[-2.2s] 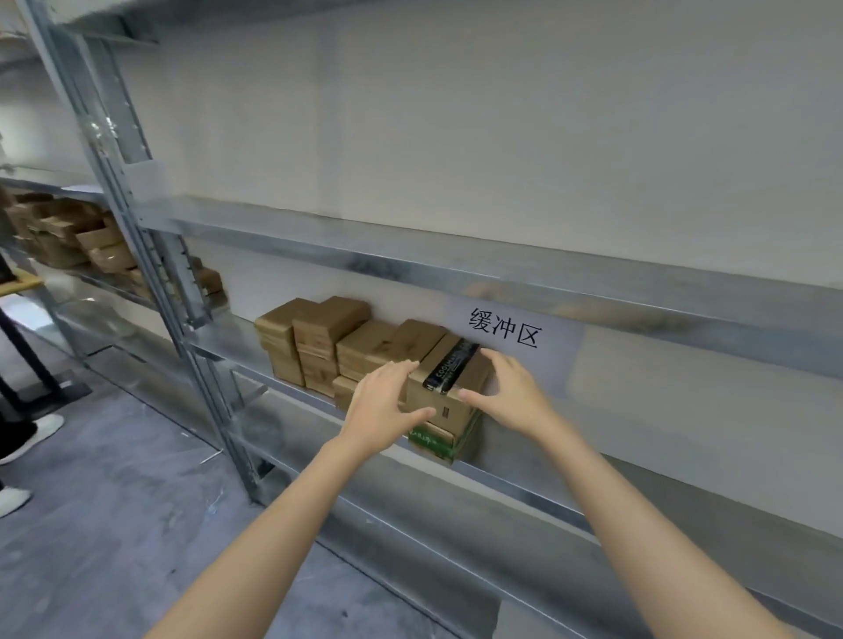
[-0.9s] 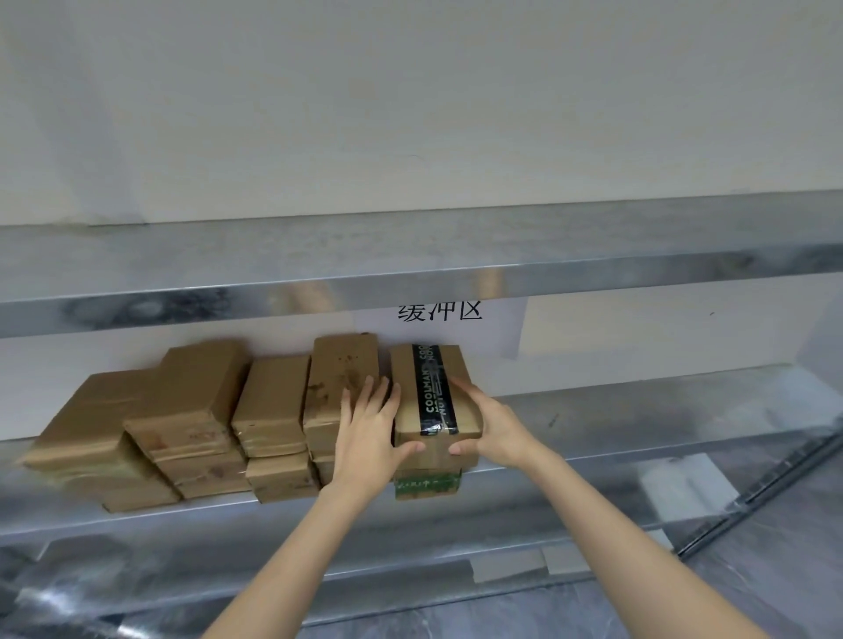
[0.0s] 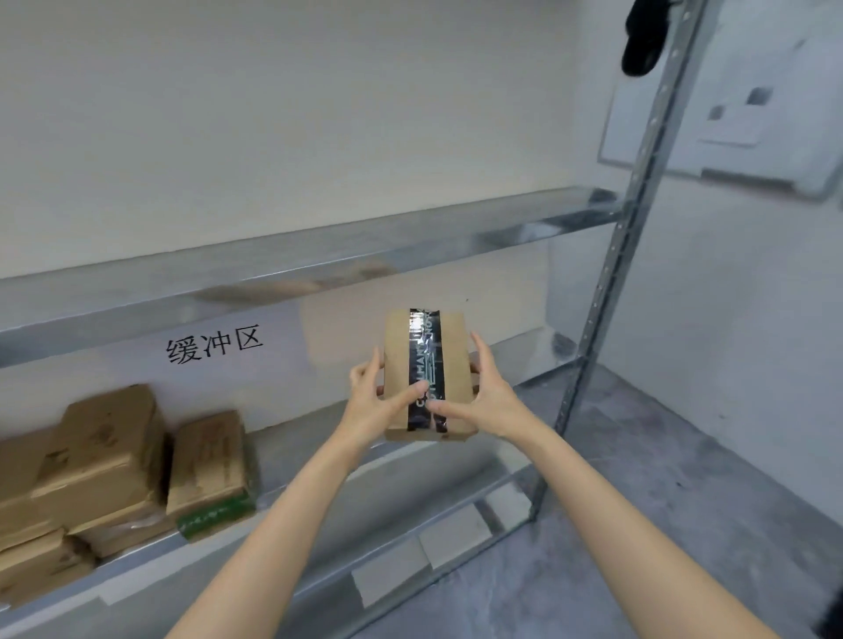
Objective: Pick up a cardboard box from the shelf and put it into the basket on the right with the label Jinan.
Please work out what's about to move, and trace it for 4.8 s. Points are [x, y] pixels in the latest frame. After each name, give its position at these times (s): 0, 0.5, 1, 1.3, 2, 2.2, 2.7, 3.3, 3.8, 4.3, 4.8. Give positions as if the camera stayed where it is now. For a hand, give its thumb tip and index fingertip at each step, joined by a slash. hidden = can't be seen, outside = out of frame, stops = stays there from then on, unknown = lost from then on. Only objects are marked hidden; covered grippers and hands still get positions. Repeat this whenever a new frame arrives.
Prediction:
cardboard box with black tape: [429, 373] [826, 385] outside outside outside outside outside outside outside outside outside
left hand: [428, 383]/[400, 346] [804, 362]/[746, 358] outside outside outside outside outside outside outside outside outside
right hand: [425, 407]/[468, 331] outside outside outside outside outside outside outside outside outside outside

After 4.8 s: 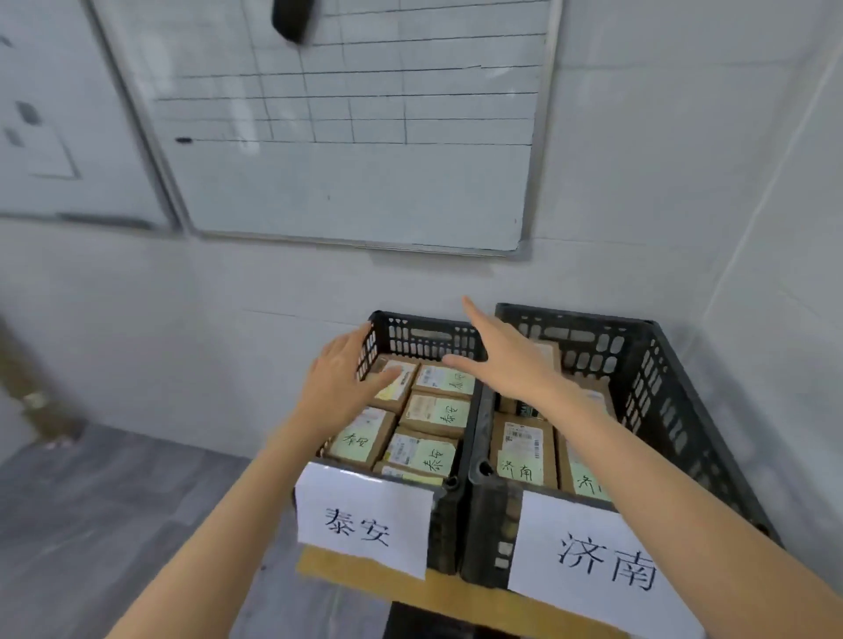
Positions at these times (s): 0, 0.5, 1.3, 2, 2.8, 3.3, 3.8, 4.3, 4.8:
left hand: [397, 361]/[368, 316] outside unknown
right hand: [441, 356]/[463, 291] outside unknown

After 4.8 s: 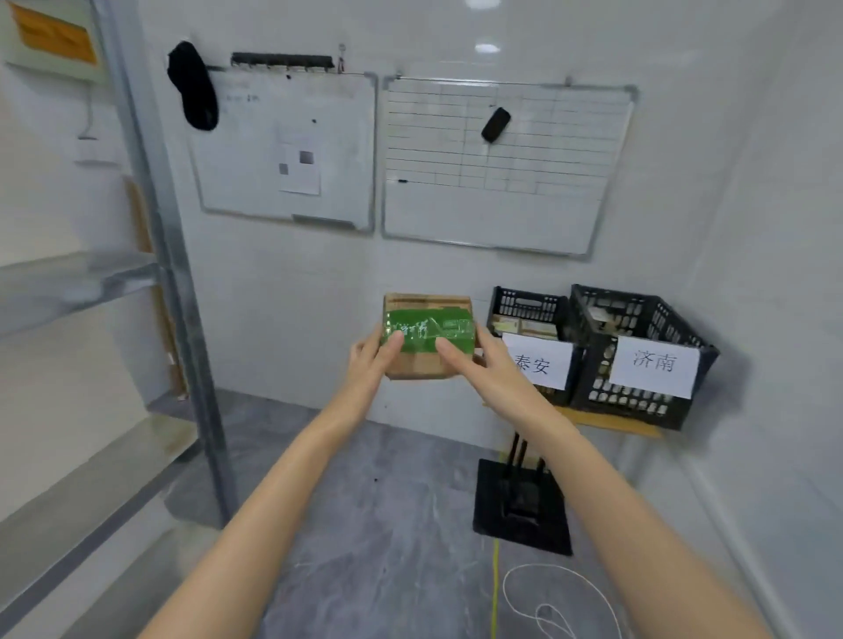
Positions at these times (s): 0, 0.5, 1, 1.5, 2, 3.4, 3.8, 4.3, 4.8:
cardboard box with green tape: [428, 336] [618, 324] [635, 292] [635, 278] [650, 273] [632, 314] [639, 309] [646, 302] hidden
left hand: [403, 323]/[405, 321] [616, 345]/[579, 313] [634, 332]/[609, 288] [626, 306]/[618, 277] [630, 295]/[619, 273] [612, 296]/[603, 279] [610, 287]/[600, 271] [594, 270]/[581, 255] [507, 262]/[485, 246]
right hand: [437, 338]/[443, 312] [610, 360]/[635, 325] [620, 330]/[654, 288] [621, 306]/[646, 273] [643, 300]/[658, 273] [629, 333]/[634, 314] [638, 320]/[638, 303] [619, 273]/[621, 260] [521, 254]/[513, 232]

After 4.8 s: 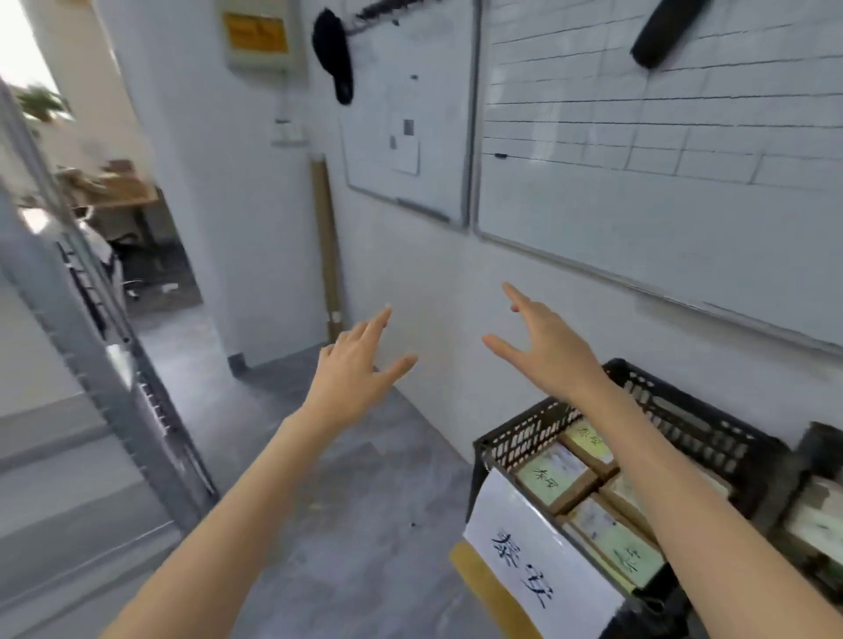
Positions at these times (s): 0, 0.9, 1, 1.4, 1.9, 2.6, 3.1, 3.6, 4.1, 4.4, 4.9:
left hand: [413, 348]/[388, 300] outside unknown
right hand: [485, 334]/[506, 278] outside outside outside outside outside outside outside outside outside outside

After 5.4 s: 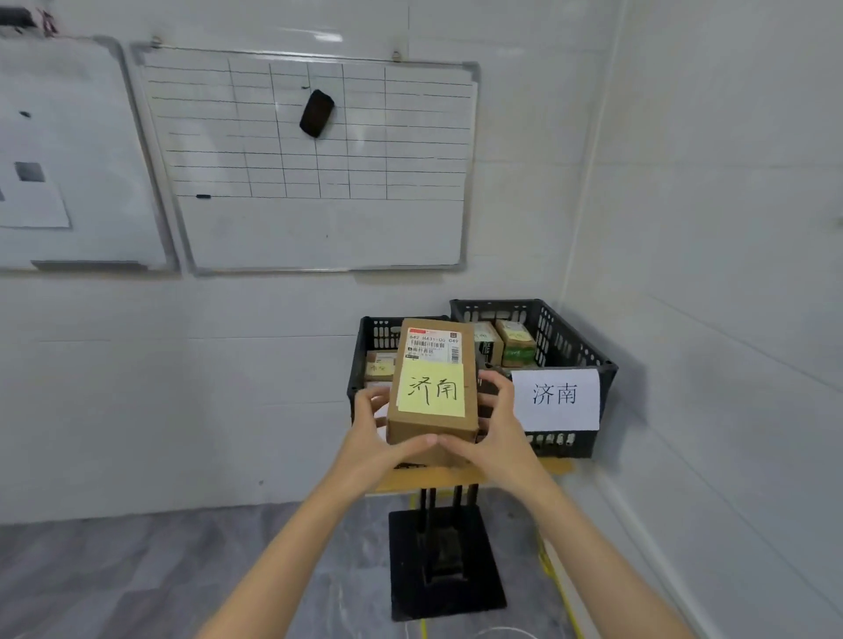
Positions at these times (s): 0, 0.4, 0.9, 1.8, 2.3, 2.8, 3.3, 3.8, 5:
stained cardboard box: [433, 389] [470, 343] [501, 293] [519, 320] [494, 348] [492, 347] [507, 331] [507, 331] hidden
left hand: [439, 438]/[396, 386] [477, 398]/[437, 333] [501, 333]/[475, 293] [496, 319]/[475, 297] [479, 317]/[462, 300] [475, 319]/[457, 303] [469, 311]/[445, 294] [401, 309]/[361, 290] unknown
right hand: [431, 438]/[474, 374] [453, 391]/[488, 324] [491, 333]/[508, 281] [520, 350]/[525, 315] [501, 380]/[501, 346] [496, 380]/[497, 347] [499, 340]/[495, 319] [416, 302]/[405, 272] unknown

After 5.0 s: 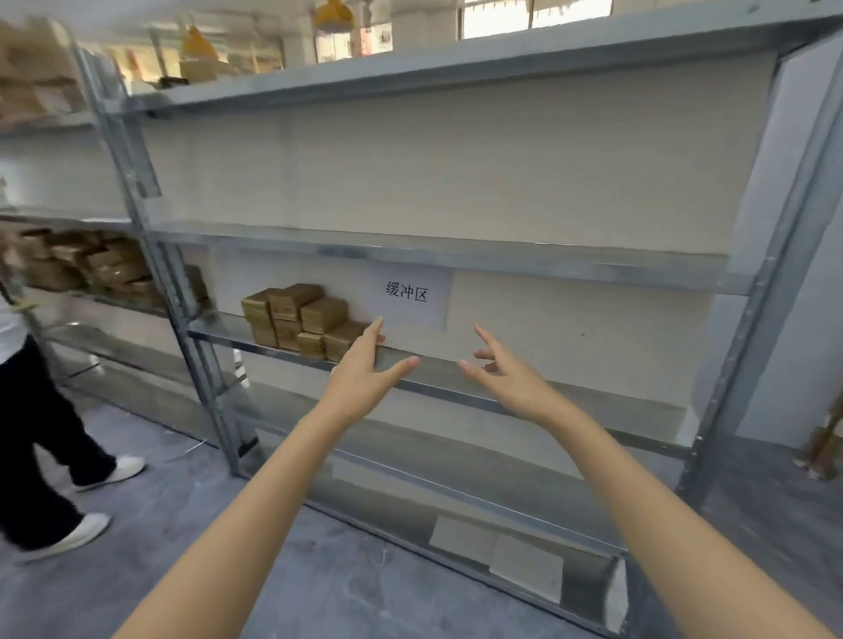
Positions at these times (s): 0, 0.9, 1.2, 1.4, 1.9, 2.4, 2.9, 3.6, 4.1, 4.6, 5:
plain cardboard box with clear tape: [345, 340] [345, 340] [345, 340] [345, 340] [345, 340] [351, 341] [354, 345] [396, 334] [515, 358] outside hidden
left hand: [416, 354]/[380, 314] [319, 315]/[299, 295] [330, 323]/[319, 300] [337, 330]/[331, 306] [336, 339]/[335, 316] [341, 342]/[339, 319] [342, 348]/[336, 324] [378, 335]/[381, 315] [496, 321]/[509, 324] [832, 451]/outside unknown
right hand: [459, 358]/[475, 322] [321, 306]/[334, 290] [335, 317]/[350, 299] [337, 324]/[353, 299] [330, 344]/[351, 321] [344, 349]/[357, 329] [342, 348]/[362, 329] [376, 343]/[418, 322] [484, 339]/[554, 340] outside unknown

